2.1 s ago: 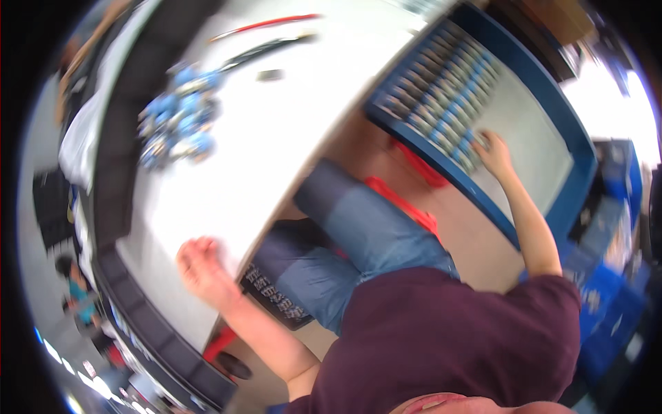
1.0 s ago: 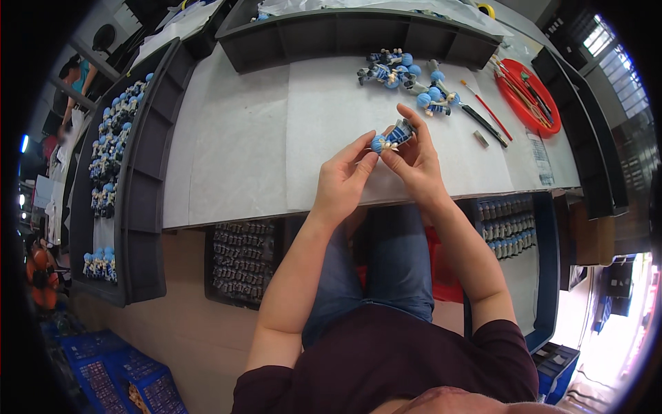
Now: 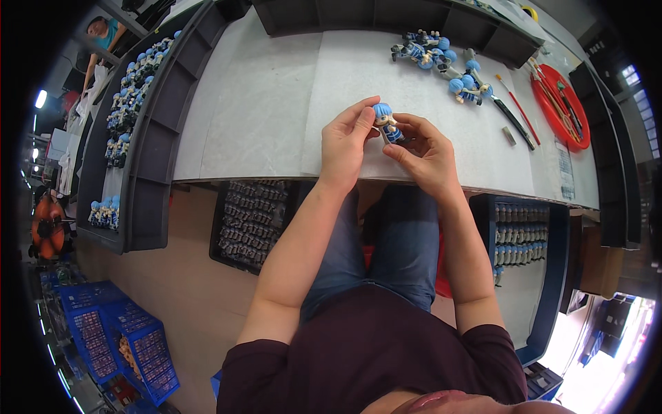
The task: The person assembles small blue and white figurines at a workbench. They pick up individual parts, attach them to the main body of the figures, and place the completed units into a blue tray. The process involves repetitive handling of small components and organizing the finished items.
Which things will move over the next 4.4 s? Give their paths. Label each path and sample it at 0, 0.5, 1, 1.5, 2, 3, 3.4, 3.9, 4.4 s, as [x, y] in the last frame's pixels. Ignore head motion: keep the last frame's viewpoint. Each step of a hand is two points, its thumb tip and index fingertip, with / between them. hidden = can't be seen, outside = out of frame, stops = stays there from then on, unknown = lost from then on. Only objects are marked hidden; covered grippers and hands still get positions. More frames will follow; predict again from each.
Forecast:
blue-haired figurine: [388, 123] [388, 123] [390, 124] [387, 119] [391, 120] [409, 138] stops
small red and grey sanding block: [509, 136] [509, 136] [509, 136] [509, 136] [509, 136] [508, 132] [424, 131] stops
left hand: [369, 108]/[379, 100] [369, 106]/[379, 99] [373, 106]/[381, 99] [371, 112]/[373, 95] [373, 118]/[375, 93] [409, 151]/[405, 133] [413, 159]/[403, 139] [417, 154]/[406, 138] [422, 152]/[408, 139]
right hand: [386, 147]/[394, 116] [385, 151]/[395, 115] [387, 152]/[398, 114] [390, 142]/[402, 110] [394, 143]/[408, 105] [505, 131]/[508, 122] [430, 132]/[428, 120] [426, 131]/[426, 119] [428, 126]/[440, 124]

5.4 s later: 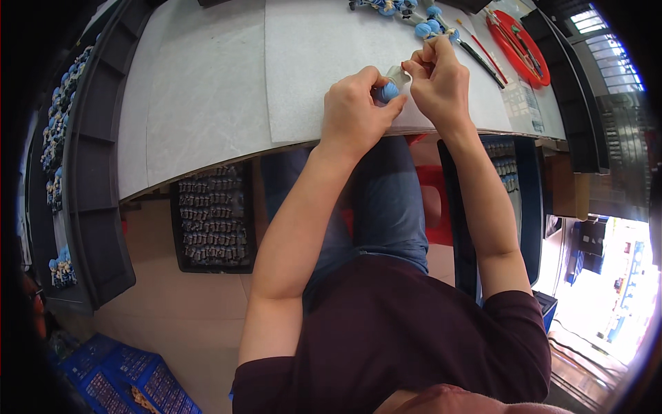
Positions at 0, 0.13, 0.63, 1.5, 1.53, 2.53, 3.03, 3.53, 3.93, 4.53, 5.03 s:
small red and grey sanding block: [404, 65] [404, 66] [401, 67] [397, 69] [394, 72] [403, 70] [399, 71] [410, 60] [413, 80] [407, 95] [403, 91]
left hand: [404, 101]/[384, 92] [404, 102]/[384, 93] [404, 100]/[383, 94] [401, 98]/[381, 89] [401, 97]/[381, 89] [404, 100]/[384, 87] [406, 99]/[385, 87] [401, 99]/[384, 85] [393, 96]/[385, 76] [396, 99]/[391, 74] [397, 97]/[390, 74]
right hand: [409, 64]/[424, 62] [404, 68]/[422, 68] [405, 68]/[420, 67] [402, 70]/[414, 62] [400, 72]/[412, 63] [411, 65]/[425, 65] [406, 68]/[423, 67] [417, 58]/[434, 62] [417, 74]/[428, 67] [409, 86]/[416, 77] [411, 76]/[426, 73]

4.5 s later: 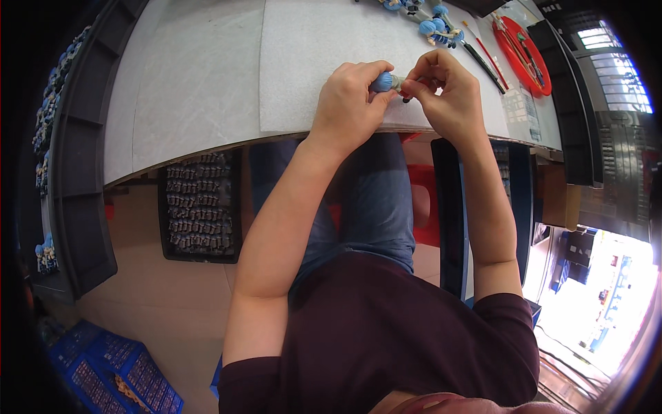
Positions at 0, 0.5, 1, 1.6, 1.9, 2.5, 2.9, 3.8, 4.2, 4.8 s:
small red and grey sanding block: [405, 89] [402, 85] hidden hidden hidden hidden hidden [413, 83] [412, 79] [419, 74]
left hand: [393, 93]/[389, 68] [394, 91]/[389, 67] [396, 91]/[389, 68] [396, 91]/[390, 71] [396, 91]/[390, 71] [395, 93]/[390, 73] [395, 92]/[391, 74] [395, 95]/[389, 81] [392, 94]/[391, 77] [395, 93]/[391, 76]
right hand: [408, 81]/[416, 72] [410, 71]/[426, 68] [409, 65]/[427, 62] [408, 68]/[420, 69] [405, 70]/[417, 70] [412, 73]/[430, 76] [406, 69]/[418, 74] [421, 78]/[441, 78] [410, 71]/[427, 66] [413, 69]/[436, 64]

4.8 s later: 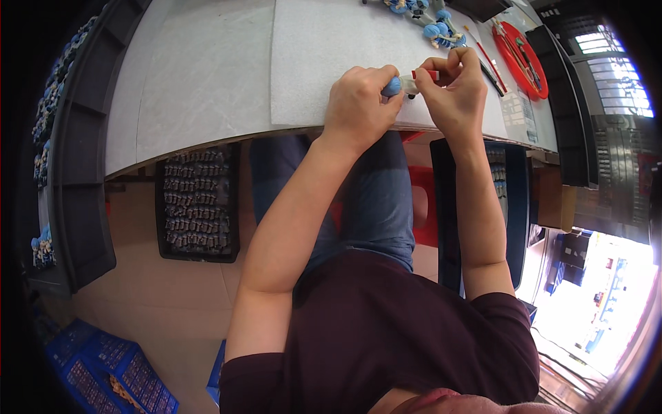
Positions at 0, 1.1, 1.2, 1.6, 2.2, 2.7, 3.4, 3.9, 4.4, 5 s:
blue-haired figurine: [398, 86] [397, 86] [396, 85] [391, 91] [387, 88] [382, 87] [388, 84] [391, 87] [392, 88] [386, 89]
small red and grey sanding block: [425, 75] [465, 67] [467, 68] [479, 73] [479, 73] [479, 73] [456, 77] [421, 75] [411, 79] [403, 78]
left hand: [401, 92]/[398, 76] [395, 96]/[391, 77] [395, 97]/[392, 75] [387, 99]/[392, 73] [383, 97]/[383, 68] [387, 94]/[375, 78] [392, 93]/[384, 75] stops
right hand: [418, 70]/[440, 66] [462, 65]/[478, 66] [464, 61]/[483, 60] [443, 91]/[450, 82] [452, 100]/[457, 92] [453, 82]/[461, 74] [462, 76]/[454, 70] [420, 83]/[418, 67] [416, 86]/[414, 75] [409, 89]/[411, 78]

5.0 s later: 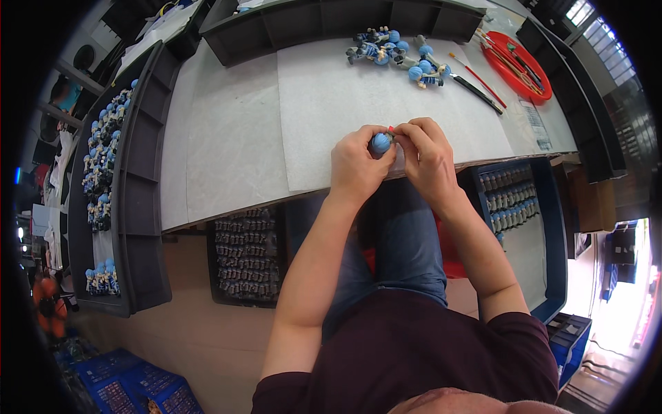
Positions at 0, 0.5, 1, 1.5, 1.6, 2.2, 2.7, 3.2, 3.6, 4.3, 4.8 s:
small red and grey sanding block: [391, 130] hidden hidden hidden hidden [451, 93] [459, 108] stops
left hand: [393, 145]/[383, 132] [392, 146]/[382, 131] [393, 147]/[383, 131] [392, 145]/[384, 130] [392, 145]/[383, 131] [391, 151]/[386, 133] [386, 151]/[380, 122] [385, 147]/[379, 118] [381, 144]/[375, 117] [374, 140]/[371, 115] [373, 139]/[373, 115]
right hand: [402, 138]/[400, 128] [407, 141]/[397, 130] [411, 141]/[400, 131] [410, 140]/[399, 130] [412, 139]/[401, 129] [456, 97]/[453, 91] [406, 143]/[400, 130] [402, 149]/[400, 137] [401, 149]/[399, 137] [460, 88]/[462, 73] [471, 102]/[465, 88]

